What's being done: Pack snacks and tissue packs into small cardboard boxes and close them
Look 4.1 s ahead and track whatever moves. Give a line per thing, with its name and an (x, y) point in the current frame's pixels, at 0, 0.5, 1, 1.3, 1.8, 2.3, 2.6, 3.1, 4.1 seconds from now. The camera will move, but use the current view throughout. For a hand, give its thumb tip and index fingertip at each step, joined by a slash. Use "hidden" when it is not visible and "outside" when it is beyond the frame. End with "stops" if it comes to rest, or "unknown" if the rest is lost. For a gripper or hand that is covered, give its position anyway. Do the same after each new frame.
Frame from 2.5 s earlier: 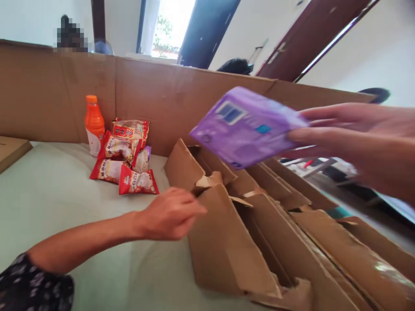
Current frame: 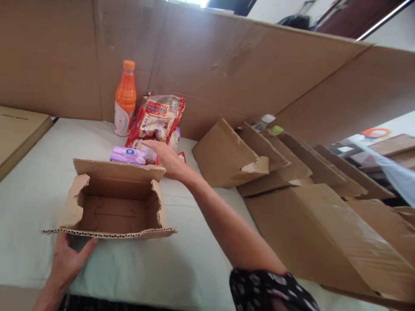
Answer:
purple tissue pack: (128, 156) (219, 88) (150, 185) (126, 193) (126, 203) hidden hidden hidden hidden
small cardboard box: (115, 203) (134, 196) (146, 233) (142, 228) (134, 212) (152, 214) (149, 212) (60, 198) (26, 133)
left hand: (92, 233)/(77, 217) (101, 220)/(91, 201) (106, 217)/(105, 212) (90, 213)/(98, 215) (95, 215)/(102, 208) (106, 196)/(104, 172) (106, 202)/(115, 182) (40, 224)/(39, 201) (23, 146)/(17, 137)
right hand: (144, 167)/(139, 148) (183, 123)/(209, 79) (156, 197)/(146, 156) (138, 206)/(126, 179) (167, 196)/(161, 180) (179, 197)/(179, 158) (165, 229)/(159, 199) (112, 192)/(94, 180) (61, 117)/(48, 107)

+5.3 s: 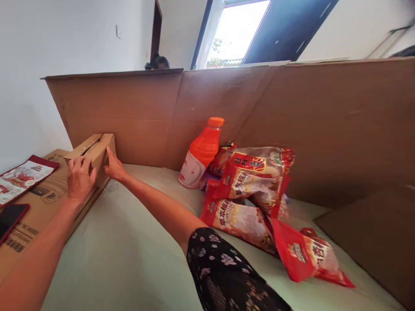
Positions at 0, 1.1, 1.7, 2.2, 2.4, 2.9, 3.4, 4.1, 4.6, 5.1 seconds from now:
small cardboard box: (373, 242) (373, 242) outside outside (287, 275) hidden outside outside outside outside
red snack bag: (311, 255) (291, 238) outside outside outside hidden (346, 244) (347, 267) (344, 214) (276, 284)
left hand: (95, 170)/(96, 164) (262, 292)/(233, 247) outside/(289, 272) outside outside unknown
right hand: (106, 169)/(107, 149) (341, 255)/(306, 227) outside unknown

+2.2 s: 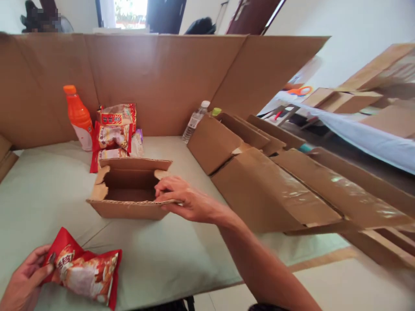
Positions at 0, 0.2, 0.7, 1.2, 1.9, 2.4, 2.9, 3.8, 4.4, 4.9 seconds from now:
small cardboard box: (130, 190) (107, 186) (105, 186) (103, 202) (104, 206) (100, 206) (89, 200) (93, 194) (94, 203) outside
red snack bag: (84, 270) (86, 285) (98, 233) (89, 164) (90, 173) (56, 153) (85, 194) hidden hidden hidden
left hand: (59, 263)/(53, 248) (53, 280)/(47, 264) (56, 226)/(54, 206) (82, 200)/(84, 195) (78, 205)/(75, 205) (66, 208)/(70, 206) (62, 210)/(63, 212) (63, 196)/(58, 180) (62, 237)/(58, 214) outside
right hand: (161, 204)/(155, 207) (133, 201)/(125, 193) (126, 254)/(114, 220) (117, 165)/(108, 157) (121, 171)/(120, 172) (102, 164)/(102, 162) (111, 185)/(108, 184) (115, 186)/(112, 159) (124, 203)/(111, 188) outside

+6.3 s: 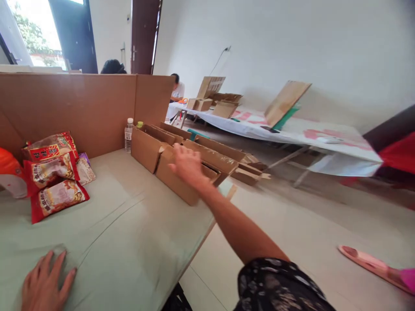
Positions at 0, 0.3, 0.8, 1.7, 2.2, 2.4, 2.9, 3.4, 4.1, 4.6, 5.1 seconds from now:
small cardboard box: (182, 175) (167, 191) (92, 262) (91, 252) (86, 256) (82, 267) (76, 269) (83, 264) (83, 250) (72, 253) (85, 243)
red snack bag: (52, 171) (52, 171) (52, 171) (51, 179) (72, 161) (61, 234) (95, 189) (99, 188) (76, 246) (83, 246) (83, 246)
left hand: (66, 269)/(62, 255) (64, 280)/(54, 257) outside/(62, 306) outside/(56, 285) outside/(49, 293) (38, 308)/(49, 300) (41, 307)/(45, 301) (48, 302)/(44, 310) (39, 300)/(46, 288) (52, 291)/(45, 279) (50, 293)/(51, 293)
right hand: (172, 166)/(176, 148) (163, 189)/(160, 186) unknown

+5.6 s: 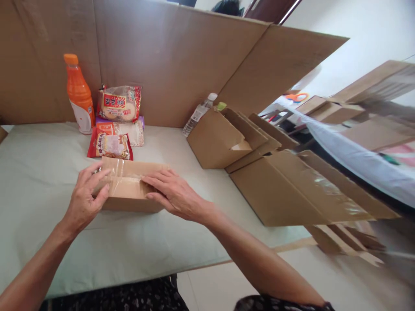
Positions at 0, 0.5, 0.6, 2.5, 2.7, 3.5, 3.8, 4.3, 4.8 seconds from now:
small cardboard box: (133, 186) (133, 188) (132, 191) hidden hidden outside stops
small cardboard box: (218, 138) (218, 138) (218, 138) (222, 135) (211, 142) (126, 197) (115, 187) (108, 168) (112, 194)
red snack bag: (111, 145) (111, 145) (111, 145) (111, 145) (111, 145) (111, 145) (111, 145) (114, 146) (121, 169)
left hand: (106, 185)/(111, 172) (107, 211)/(115, 194) (109, 218)/(115, 201) (92, 212)/(90, 198) (110, 215)/(99, 189) (88, 217)/(95, 219) (84, 212)/(93, 212) (80, 213)/(93, 211) (83, 207)/(94, 203)
right hand: (150, 194)/(142, 183) (170, 188)/(160, 175) (168, 186)/(159, 172) (225, 126)/(232, 133) unknown

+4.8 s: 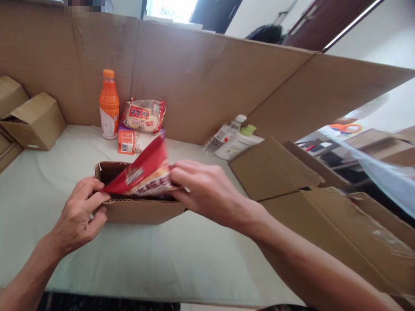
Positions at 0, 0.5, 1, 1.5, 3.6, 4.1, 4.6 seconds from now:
small cardboard box: (139, 199) (139, 197) (149, 189) (151, 187) hidden hidden (32, 155)
small cardboard box: (276, 168) (276, 168) (276, 168) (276, 168) (276, 160) (169, 184) (158, 192)
red snack bag: (144, 175) (128, 192) (141, 186) (141, 186) hidden hidden hidden
left hand: (101, 205)/(111, 203) (103, 204)/(113, 200) (109, 204)/(115, 200) (114, 195)/(117, 193) unknown
right hand: (170, 183)/(170, 187) (146, 191)/(138, 198) (179, 167)/(169, 170) (176, 173)/(162, 172) (266, 137)/(261, 143) (200, 204)/(197, 208) unknown

